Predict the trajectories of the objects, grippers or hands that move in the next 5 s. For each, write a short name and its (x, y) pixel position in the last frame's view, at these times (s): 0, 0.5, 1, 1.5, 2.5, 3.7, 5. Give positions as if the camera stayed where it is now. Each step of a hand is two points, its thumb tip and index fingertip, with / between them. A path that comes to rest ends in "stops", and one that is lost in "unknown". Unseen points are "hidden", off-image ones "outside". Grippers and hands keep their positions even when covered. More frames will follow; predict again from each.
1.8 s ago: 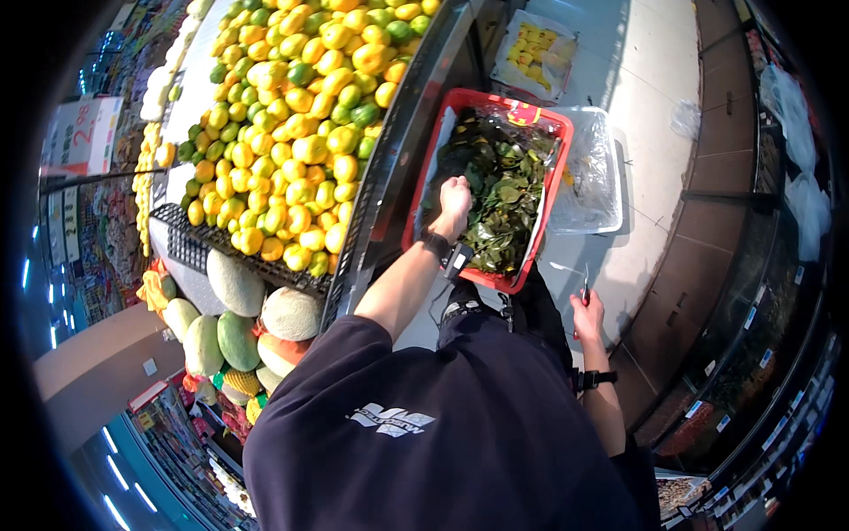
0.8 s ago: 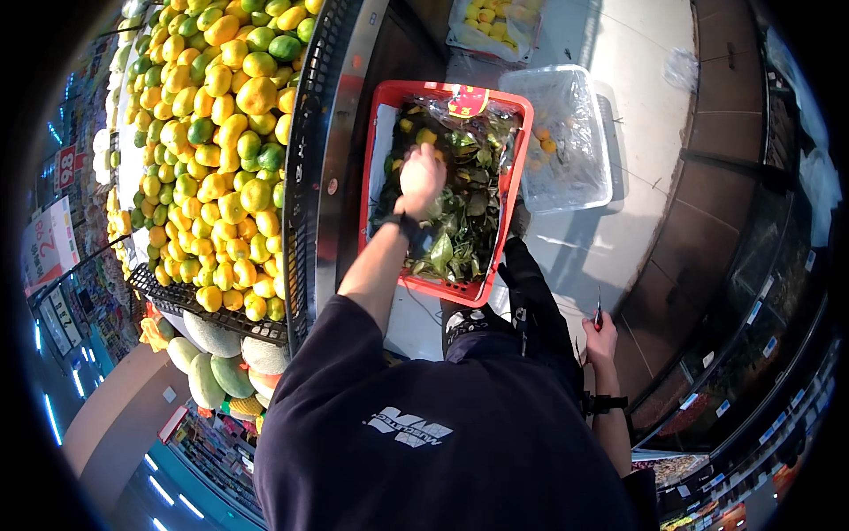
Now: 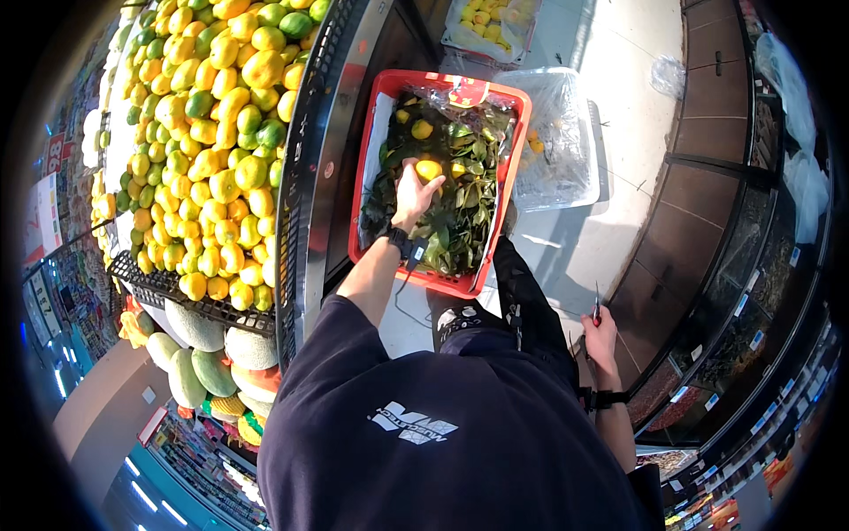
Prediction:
red-handled scissors: (597, 308) (539, 267) (515, 282) (570, 311) (518, 279) (407, 308) (501, 285)
yellow tangerine: (428, 170) (360, 211) hidden hidden hidden hidden hidden
yellow tangerine: (458, 169) (458, 169) (458, 169) (458, 169) (403, 215) (357, 306) hidden
left hand: (442, 178)/(420, 162) (371, 216)/(354, 199) (271, 243)/(247, 231) (438, 170)/(433, 159) (393, 213)/(402, 192) (365, 310)/(360, 285) (261, 226)/(270, 216)
right hand: (584, 316)/(592, 314) (525, 281)/(539, 262) (501, 295)/(516, 279) (556, 321)/(567, 312) (501, 295)/(517, 269) (395, 322)/(413, 314) (483, 290)/(489, 282)

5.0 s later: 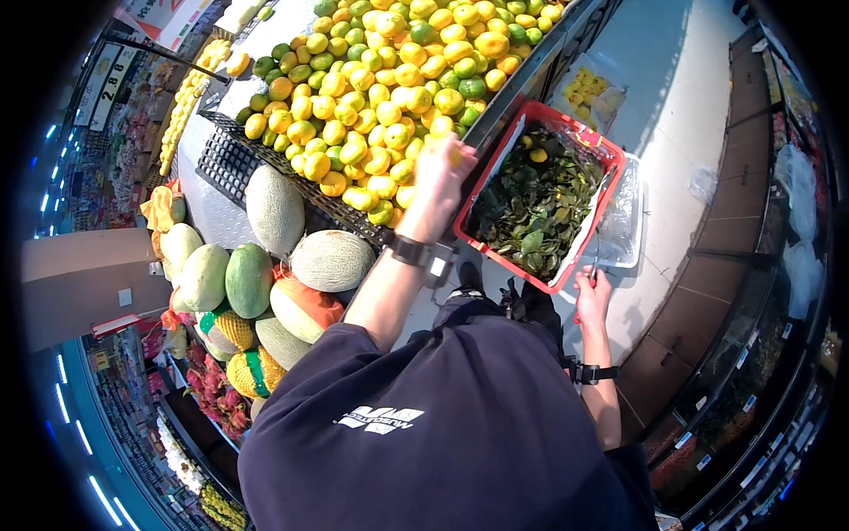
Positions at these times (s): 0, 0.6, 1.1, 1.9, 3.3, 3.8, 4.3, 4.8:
red-handled scissors: (593, 272) (618, 284) (651, 349) (610, 284) (630, 349) (630, 350) (632, 349) (623, 345)
yellow tangerine: (539, 155) (539, 155) (532, 159) (489, 156) hidden hidden hidden hidden
left hand: (451, 136)/(455, 137) (507, 182)/(507, 202) (536, 167)/(521, 158) (461, 156)/(489, 151) (525, 159)/(526, 142) (539, 160)/(531, 141) (530, 159)/(533, 142) (533, 186)/(533, 167)
right hand: (579, 273)/(582, 270) (605, 287)/(609, 285) (639, 350)/(644, 349) (598, 288)/(602, 286) (619, 351)/(622, 352) (624, 353)/(625, 354) (624, 349)/(623, 351) (616, 346)/(617, 346)

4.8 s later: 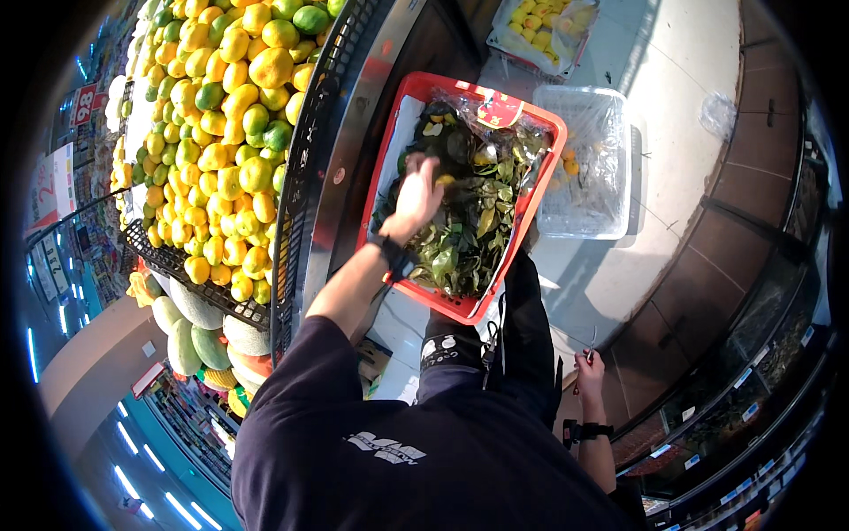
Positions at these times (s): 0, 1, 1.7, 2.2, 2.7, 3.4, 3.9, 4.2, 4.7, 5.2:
red-handled scissors: (589, 353) (599, 359) (469, 269) (449, 264) (499, 258) (549, 278) (547, 283) (551, 286) (569, 315) (559, 321)
yellow-green tangerine: (446, 179) (453, 174) (420, 228) (420, 246) (410, 225) (241, 189) hidden hidden hidden hidden
sprig of green leaves: hidden hidden hidden hidden hidden (228, 144) (171, 183) (181, 174) hidden hidden
left hand: (441, 186)/(438, 161) (458, 186)/(444, 162) (428, 249)/(411, 208) (424, 269)/(416, 225) (416, 237)/(414, 222) (221, 191)/(240, 175) (140, 188)/(147, 180) (174, 180)/(191, 175) (347, 202)/(320, 156) (191, 165)/(184, 163)
right hand: (579, 355)/(583, 352) (587, 361)/(590, 360) (481, 291)/(491, 266) (459, 279)/(466, 269) (484, 269)/(497, 260) (531, 282)/(536, 282) (530, 286)/(536, 287) (535, 290)/(540, 293) (551, 315)/(555, 319) (543, 321)/(547, 327)

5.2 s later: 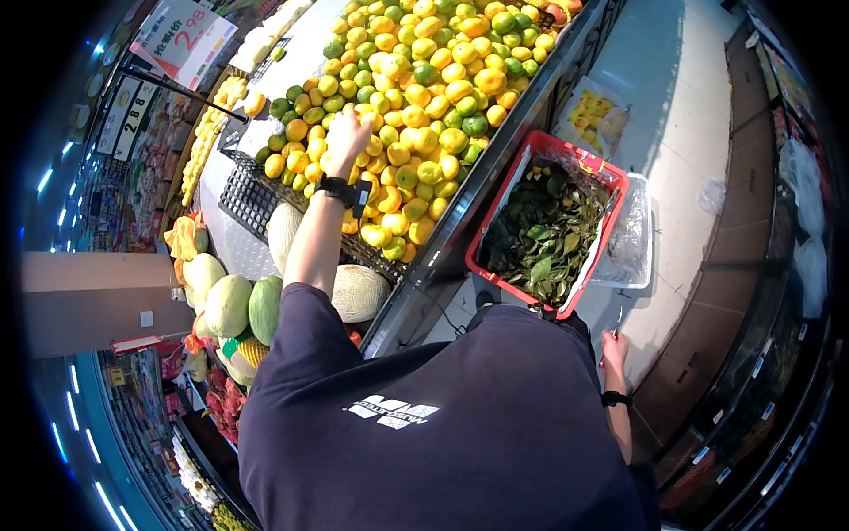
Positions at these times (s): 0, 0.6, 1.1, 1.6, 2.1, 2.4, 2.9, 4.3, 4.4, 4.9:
red-handled scissors: (617, 331) (615, 337) (610, 340) (615, 344) (638, 357) (643, 341) (561, 297) (590, 265) (604, 277) (644, 315)
left hand: (370, 117)/(357, 115) (429, 141)/(431, 139) (456, 177)/(458, 178) (479, 161)/(485, 162) (509, 255)/(490, 259) (544, 228)/(530, 229) (456, 277)/(467, 293) (530, 291)/(527, 282) (541, 286)/(539, 279) (543, 287)/(533, 273)
right hand: (605, 332)/(607, 337) (602, 339)/(605, 346) (597, 341)/(600, 348) (604, 346)/(607, 354) (629, 359)/(631, 364) (639, 351)/(635, 346) (553, 299)/(561, 304) (584, 262)/(584, 260) (600, 282)/(598, 279) (639, 317)/(637, 310)

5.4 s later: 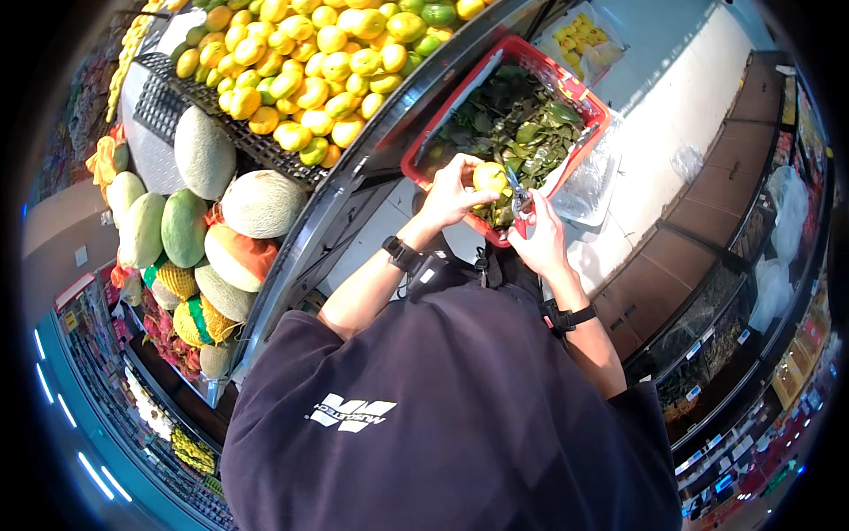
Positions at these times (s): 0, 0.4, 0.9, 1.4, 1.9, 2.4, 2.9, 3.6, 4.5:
red-handled scissors: (519, 198) (491, 211) (470, 220) (503, 236) (510, 245) (559, 283) (595, 296) (522, 214) (512, 220)
yellow tangerine: (490, 178) (458, 193) (438, 206) (424, 193) hidden hidden hidden hidden hidden
yellow-green tangerine: hidden hidden hidden hidden hidden hidden hidden (495, 188) (474, 167)
left hand: (496, 194)/(485, 168) (469, 209)/(458, 176) (449, 221)/(447, 185) (430, 192)/(432, 179) (343, 113)/(368, 120) (475, 184)/(480, 178) (467, 198)/(467, 193) (497, 207)/(495, 167) (483, 174)/(472, 153)
right hand: (515, 229)/(532, 191) (495, 239)/(506, 195) (474, 249)/(481, 208) (491, 244)/(493, 233) (498, 251)/(502, 238) (547, 288)/(550, 281) (584, 305)/(585, 301) (518, 233)/(532, 207) (497, 227)/(503, 220)

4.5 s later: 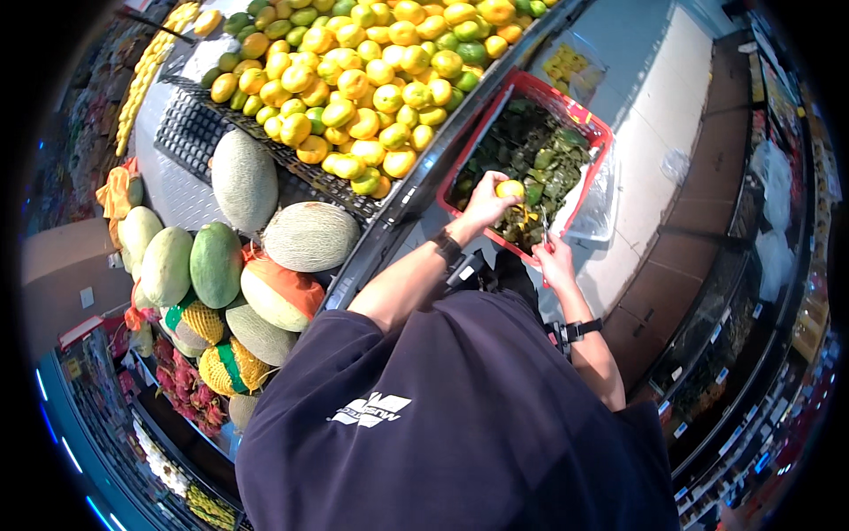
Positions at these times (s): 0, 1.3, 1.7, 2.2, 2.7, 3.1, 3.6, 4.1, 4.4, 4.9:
red-handled scissors: (547, 239) (566, 253) (594, 288) (617, 320) (614, 321) (608, 317) (613, 322) (612, 310) (605, 277) (582, 219)
yellow tangerine: hidden hidden hidden hidden hidden hidden hidden (508, 210) (517, 209) (545, 167)
left hand: (519, 198)/(506, 181) (422, 74)/(431, 105) (509, 226)/(500, 221) (507, 218)/(498, 206) (504, 209)/(503, 202) (508, 224)/(508, 209) (508, 212)/(502, 197) (506, 221)/(502, 201) (518, 220)/(512, 199) (543, 176)/(537, 158)
right hand: (534, 247)/(537, 241) (557, 258)/(560, 260) (584, 293)/(588, 293) (609, 323)/(610, 322) (605, 325)/(609, 321) (600, 322)/(605, 317) (605, 327)/(611, 322) (603, 316)/(609, 309) (594, 285)/(604, 272) (574, 199)/(568, 191)

